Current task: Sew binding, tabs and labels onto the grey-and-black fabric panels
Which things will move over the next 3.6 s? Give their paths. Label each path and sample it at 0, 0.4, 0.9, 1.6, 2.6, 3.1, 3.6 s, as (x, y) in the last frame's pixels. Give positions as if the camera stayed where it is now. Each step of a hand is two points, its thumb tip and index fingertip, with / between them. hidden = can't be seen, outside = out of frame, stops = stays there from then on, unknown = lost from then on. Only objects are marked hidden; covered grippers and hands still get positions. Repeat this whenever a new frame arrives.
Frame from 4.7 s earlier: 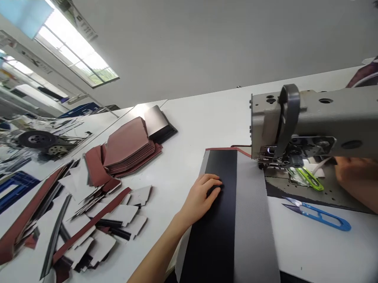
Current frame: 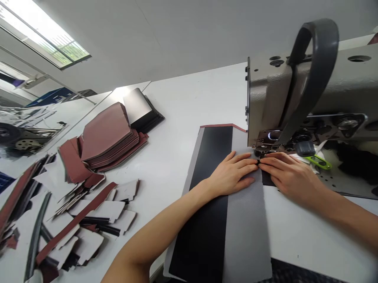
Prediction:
grey-and-black fabric panel: (224, 191) (225, 188) (226, 189) (226, 175) stops
left hand: (254, 180)/(257, 168) (255, 179)/(259, 168) (254, 179)/(258, 167) (253, 160)/(254, 155) (271, 179)/(275, 179) (247, 162)/(248, 156) (249, 172)/(256, 168)
right hand: (273, 172)/(258, 167) (304, 158)/(303, 165) (276, 180)/(262, 170) (273, 175)/(259, 170) (307, 156)/(309, 165) (287, 182)/(279, 178) (278, 171)/(262, 167)

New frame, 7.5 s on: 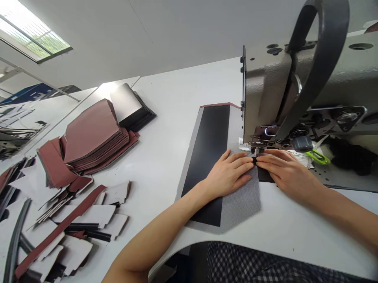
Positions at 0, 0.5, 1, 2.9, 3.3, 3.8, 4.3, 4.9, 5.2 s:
grey-and-black fabric panel: (223, 157) (224, 141) (221, 139) (216, 137) (212, 140) (215, 137) (220, 136) (211, 135) (213, 136)
white printed label: (244, 144) (241, 131) (240, 124) stops
small black fabric tab: (256, 160) hidden hidden hidden (245, 138) (245, 138) hidden hidden hidden
left hand: (251, 177)/(253, 166) (247, 156)/(249, 152) (252, 192)/(249, 170) (185, 169)/(190, 160) (184, 169)/(192, 161) (191, 137)/(196, 134) (229, 108)/(224, 97) (218, 146)/(222, 145) (231, 204)/(222, 181)
right hand: (271, 169)/(255, 165) (269, 158)/(256, 156) (267, 173)/(257, 172) unknown

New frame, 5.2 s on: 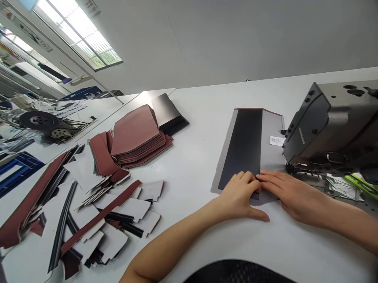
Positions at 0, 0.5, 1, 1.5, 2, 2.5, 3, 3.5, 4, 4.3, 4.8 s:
grey-and-black fabric panel: (253, 149) (254, 148) (254, 150) (256, 149) (257, 146) (257, 142) (253, 147) (239, 178) (243, 176) (236, 174) (241, 175)
small black fabric tab: (283, 132) hidden hidden hidden hidden hidden hidden (242, 135) stops
white printed label: (276, 141) (276, 141) (276, 141) (276, 141) (276, 141) (273, 131) (269, 133) (246, 147) stops
left hand: (267, 220)/(256, 195) (263, 197)/(257, 196) (260, 195)/(274, 189) (263, 192)/(280, 184) (261, 191)/(284, 185) (262, 177)/(283, 172) (267, 183)/(284, 174) (290, 195)/(290, 180) (242, 152)/(238, 143) (214, 154)/(209, 142) (226, 160)/(224, 150)
right hand: (282, 193)/(258, 184) (278, 185)/(277, 189) (285, 181)/(283, 186) (292, 179)/(292, 187) (305, 189)/(286, 183) (304, 182)/(290, 176) (305, 182)/(292, 177) (306, 182)/(291, 175) (311, 183)/(295, 176) (306, 191)/(295, 186) (295, 198)/(296, 188)

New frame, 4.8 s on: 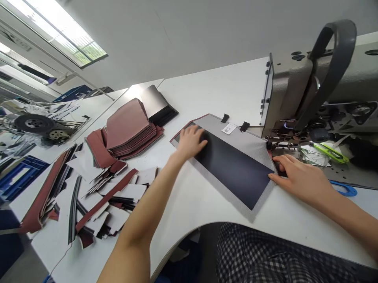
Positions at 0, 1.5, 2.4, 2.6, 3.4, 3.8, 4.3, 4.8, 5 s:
grey-and-black fabric panel: (226, 156) (224, 155) (223, 154) (223, 154) (222, 153) (222, 156) (222, 157) (222, 142) (222, 137)
small black fabric tab: (225, 119) (225, 119) (225, 119) (225, 119) (225, 119) (225, 119) (225, 119) (227, 110) (227, 106)
white printed label: (229, 128) (229, 128) (229, 128) (229, 128) (229, 128) (229, 128) (229, 128) (230, 119) (230, 115)
small black fabric tab: (245, 127) (245, 127) (245, 127) (245, 127) (245, 127) (245, 127) (245, 127) (245, 116) (245, 112)
left hand: (212, 143)/(210, 135) (268, 186)/(270, 180) (270, 188)/(270, 177) (270, 188)/(270, 177) (269, 187)/(269, 180) (269, 185)/(269, 180) (269, 187)/(270, 179) (265, 169)/(267, 163) (264, 161)/(266, 156)
right hand: (272, 171)/(275, 163) (275, 168)/(277, 169) (278, 171)/(274, 175) (281, 175)/(272, 175) (289, 177)/(276, 171) (288, 178)/(273, 172) (286, 179)/(273, 173) (283, 165)/(269, 157) (282, 160)/(269, 152)

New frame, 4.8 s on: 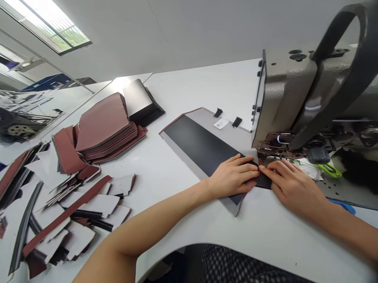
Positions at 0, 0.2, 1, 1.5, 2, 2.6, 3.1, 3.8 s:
grey-and-black fabric panel: (210, 149) (211, 144) (200, 162) (197, 170) (198, 154) (201, 155) (203, 153) (206, 139)
small black fabric tab: (218, 113) (218, 109) (197, 125) (193, 122) (193, 122) (193, 122) (193, 122) (200, 111)
white printed label: (221, 123) (221, 119) (204, 133) (203, 128) (203, 128) (203, 128) (203, 128) (208, 117)
small black fabric tab: (237, 122) (237, 117) (219, 126) (216, 120) (216, 120) (216, 120) (216, 120) (220, 110)
left hand: (255, 183)/(258, 176) (255, 173)/(257, 167) (263, 170)/(262, 166) (263, 190)/(269, 177) (259, 173)/(262, 163) (217, 166)/(222, 160) (237, 179)/(262, 180) (234, 160)/(256, 164)
right hand: (275, 178)/(261, 169) (274, 173)/(261, 162) (276, 183)/(267, 175) (275, 198)/(265, 189) (266, 179)/(262, 168) (267, 173)/(261, 172) (272, 190)/(260, 187) (275, 177)/(259, 171)

